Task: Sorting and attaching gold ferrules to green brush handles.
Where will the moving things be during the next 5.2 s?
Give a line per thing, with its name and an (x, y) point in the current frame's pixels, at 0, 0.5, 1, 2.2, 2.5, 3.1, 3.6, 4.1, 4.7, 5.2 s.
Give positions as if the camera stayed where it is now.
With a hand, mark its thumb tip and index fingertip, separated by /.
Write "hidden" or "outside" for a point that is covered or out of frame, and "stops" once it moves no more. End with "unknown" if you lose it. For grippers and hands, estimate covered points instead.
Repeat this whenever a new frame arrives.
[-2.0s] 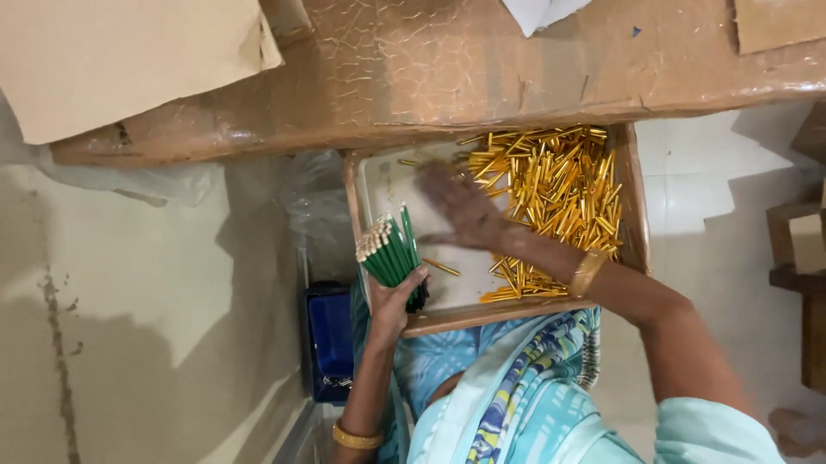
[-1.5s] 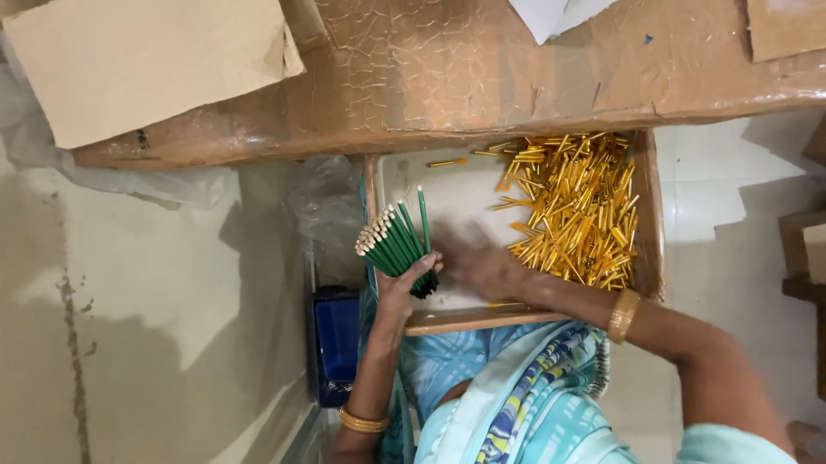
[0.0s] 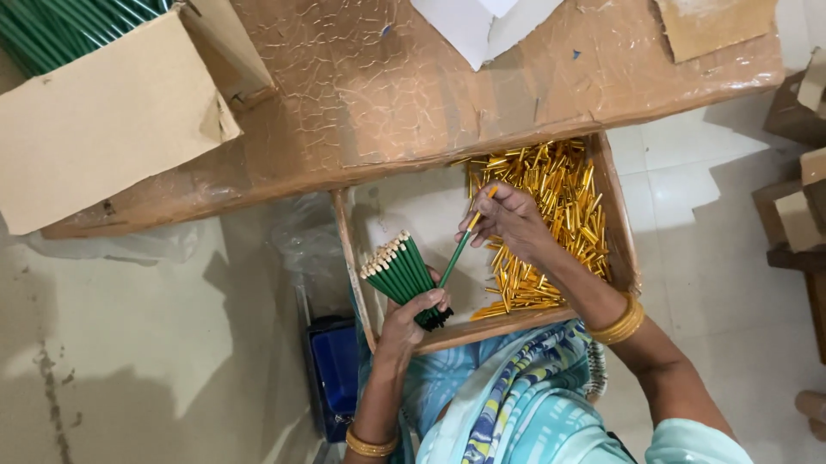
bundle of green brush handles: (404, 277) (400, 274) (397, 271) (396, 289) (387, 264) (402, 268) (396, 286) (401, 279) stops
gold ferrule with bristles: (480, 213) (375, 222) stops
green brush handle: (453, 260) (408, 272) stops
gold ferrule with bristles: hidden hidden (469, 196) (428, 206) stops
green brush handle: hidden hidden (442, 250) (432, 264) stops
gold ferrule with bristles: hidden hidden hidden hidden (463, 199) (464, 223) (427, 226) stops
green brush handle: hidden hidden hidden hidden (407, 272) (431, 277) (428, 294) stops
left hand: (437, 294)/(434, 276) (420, 292)/(411, 285) (428, 286)/(424, 270) (424, 303)/(414, 293) (418, 271)/(412, 257) (436, 280)/(429, 267) (421, 298)/(413, 301) (436, 289)/(427, 279) (441, 295)/(434, 280) (427, 288)/(413, 273)
right hand: (485, 198)/(478, 208) (463, 179)/(459, 167) (462, 194)/(455, 199) (470, 218)/(456, 207) (456, 201)/(454, 200) (464, 216)/(460, 222) (461, 202)/(449, 190) (465, 208)/(457, 216) (461, 229)/(457, 232) (464, 200)/(463, 196)

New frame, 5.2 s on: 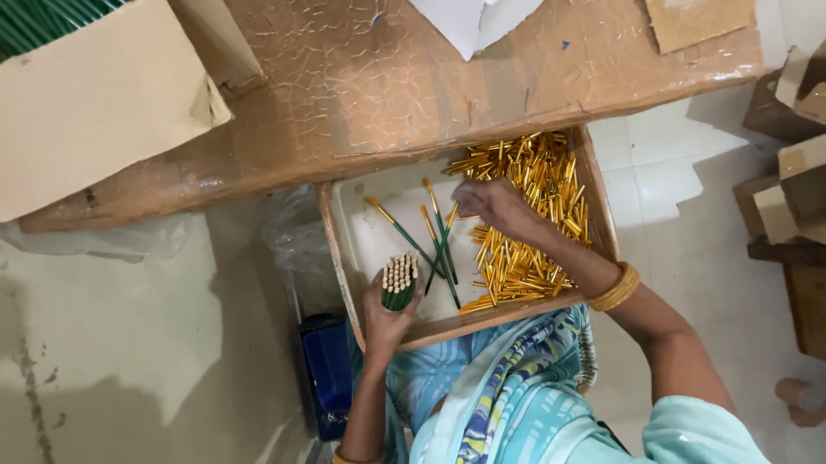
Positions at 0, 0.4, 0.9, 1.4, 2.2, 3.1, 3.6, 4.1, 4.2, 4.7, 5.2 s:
bundle of green brush handles: (399, 282) (418, 281) (394, 278) (387, 280) (394, 282) (391, 285) (396, 277) (400, 279) (401, 280) (394, 282) (389, 276)
gold ferrule with bristles: (452, 217) (410, 242) (384, 234) (384, 234) (384, 234) hidden hidden hidden hidden hidden hidden
gold ferrule with bristles: hidden hidden (441, 218) (449, 195) (442, 212) (341, 251) stops
green brush handle: hidden hidden hidden (415, 262) (429, 265) hidden hidden hidden hidden (362, 286) (362, 286)
gold ferrule with bristles: hidden hidden hidden hidden hidden hidden (461, 210) (459, 221) (460, 223) (407, 226) (407, 226)
left hand: (423, 288)/(409, 273) (434, 295)/(420, 280) (419, 291)/(408, 285) (417, 284)/(411, 272) (426, 286)/(420, 275) (414, 294)/(404, 294) (425, 286)/(414, 271) (433, 294)/(427, 285) (433, 293)/(428, 284) (418, 286)/(404, 272) (419, 287)/(412, 273)
right hand: (459, 200)/(458, 197) (423, 229)/(419, 223) (469, 211)/(452, 204) (461, 205)/(456, 186) (458, 207)/(452, 212) (489, 207)/(476, 201) (463, 207)/(458, 207) (462, 210)/(458, 220) (461, 213)/(459, 221) (466, 217)/(462, 211) (458, 212)/(452, 216)

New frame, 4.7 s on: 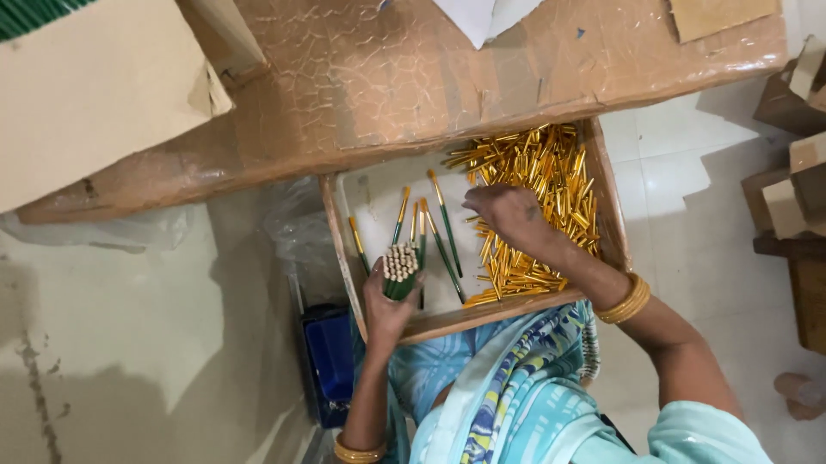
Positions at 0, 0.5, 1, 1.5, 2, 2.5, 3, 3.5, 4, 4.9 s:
gold ferrule with bristles: hidden (470, 200) (465, 224) (428, 224) hidden hidden hidden hidden hidden hidden
gold ferrule with bristles: hidden hidden hidden hidden (465, 198) (459, 216) hidden hidden hidden hidden
left hand: (424, 276)/(410, 262) (425, 277)/(418, 263) (442, 277)/(436, 266) (421, 290)/(412, 284) (429, 270)/(426, 259) (441, 270)/(430, 259) (423, 287)/(416, 282) (428, 272)/(425, 260) (430, 275)/(430, 266) (422, 286)/(414, 282)
right hand: (474, 208)/(471, 201) (467, 202)/(460, 206) (462, 226)/(457, 231) (462, 163)/(459, 151) (467, 190)/(459, 197) (455, 212)/(457, 221) (449, 169)/(434, 155) (457, 202)/(452, 209) (465, 207)/(461, 214) (459, 172)/(451, 156)

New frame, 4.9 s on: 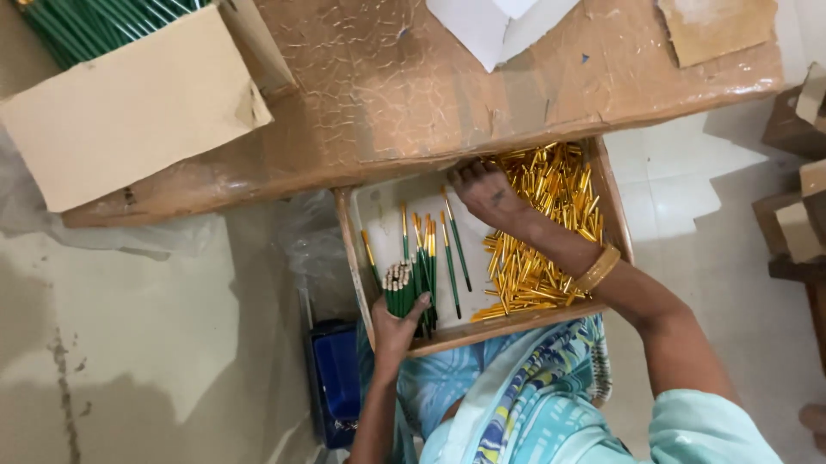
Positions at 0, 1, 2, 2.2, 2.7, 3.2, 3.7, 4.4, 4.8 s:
bundle of green brush handles: (400, 289) (429, 287) (407, 272) (416, 276) (398, 281) (405, 270) (408, 271) (418, 277) (399, 283)
gold ferrule with bristles: hidden hidden (470, 228) (463, 231) (475, 258) stops
gold ferrule with bristles: hidden hidden hidden hidden hidden (463, 204) (465, 221) (455, 220) (455, 219)
gold ferrule with bristles: hidden hidden hidden hidden hidden (460, 174) (460, 174) (460, 174) (462, 195)
left hand: (426, 296)/(418, 292) (434, 294)/(424, 273) (439, 283)/(437, 272) (445, 281)/(438, 275) (424, 290)/(419, 288) (432, 275)/(432, 267) (442, 274)/(436, 266) (443, 274)/(435, 267) (423, 291)/(416, 287)
right hand: (464, 185)/(456, 170) (460, 246)/(461, 250) (464, 229)/(461, 236) (460, 234)/(460, 240) (476, 176)/(466, 159) (466, 210)/(459, 207) (463, 226)/(462, 227) (448, 250)/(444, 258) (470, 189)/(458, 174)

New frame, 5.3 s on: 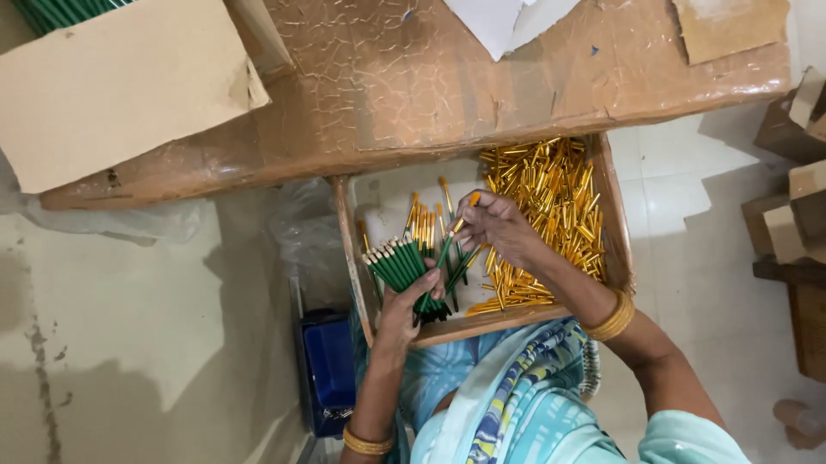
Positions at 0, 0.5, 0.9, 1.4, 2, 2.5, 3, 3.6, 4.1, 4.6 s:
bundle of green brush handles: (403, 271) (427, 280) (396, 284) (404, 271) (417, 282) (391, 278) (400, 272) (412, 275) (393, 286) (407, 272)
gold ferrule with bristles: (465, 214) (461, 232) (442, 234) hidden hidden hidden hidden hidden hidden hidden
gold ferrule with bristles: hidden hidden hidden (475, 207) (452, 239) hidden hidden hidden hidden hidden
gold ferrule with bristles: hidden hidden hidden hidden hidden hidden (475, 198) (467, 229) (360, 224) (360, 224)
left hand: (433, 275)/(431, 263) (441, 285)/(427, 266) (422, 291)/(418, 288) (432, 272)/(433, 264) (435, 281)/(424, 269) (416, 287)/(406, 277) (427, 278)/(424, 268) (444, 278)/(440, 272) (421, 292)/(417, 283) (436, 276)/(435, 267)
right hand: (467, 209)/(464, 214) (459, 229)/(460, 239) (480, 184)/(478, 180) (475, 208)/(468, 210) (460, 227)/(458, 235) (482, 179)/(476, 163) (471, 204)/(465, 202) (465, 233)/(460, 238) (481, 184)/(485, 180) (477, 210)/(468, 216)

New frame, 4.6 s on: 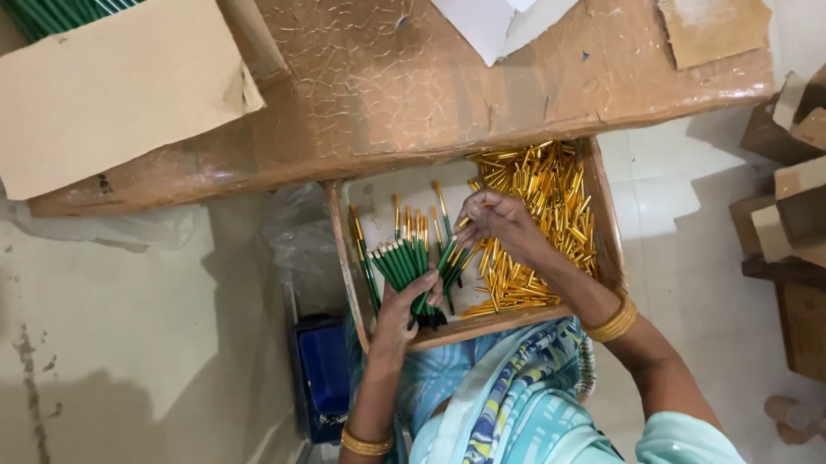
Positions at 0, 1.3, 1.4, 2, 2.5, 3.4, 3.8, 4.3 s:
bundle of green brush handles: (404, 272) (391, 273) (395, 272) (414, 274) (402, 289) (430, 284) (391, 284) (405, 276)
gold ferrule with bristles: hidden (460, 180) (463, 189) (466, 231) hidden hidden hidden hidden
gold ferrule with bristles: hidden hidden hidden (468, 191) (467, 205) (466, 232) hidden hidden
left hand: (432, 276)/(432, 267) (420, 279)/(418, 270) (424, 276)/(420, 265) (448, 276)/(442, 270) (423, 295)/(413, 279) (444, 285)/(435, 274) (417, 289)/(413, 283) (432, 278)/(431, 266)
right hand: (474, 211)/(465, 217) (463, 189)/(464, 180) (461, 200)/(457, 191) (465, 228)/(463, 235) (470, 196)/(462, 183) (465, 228)/(463, 235) (483, 179)/(495, 187) (471, 209)/(465, 210)

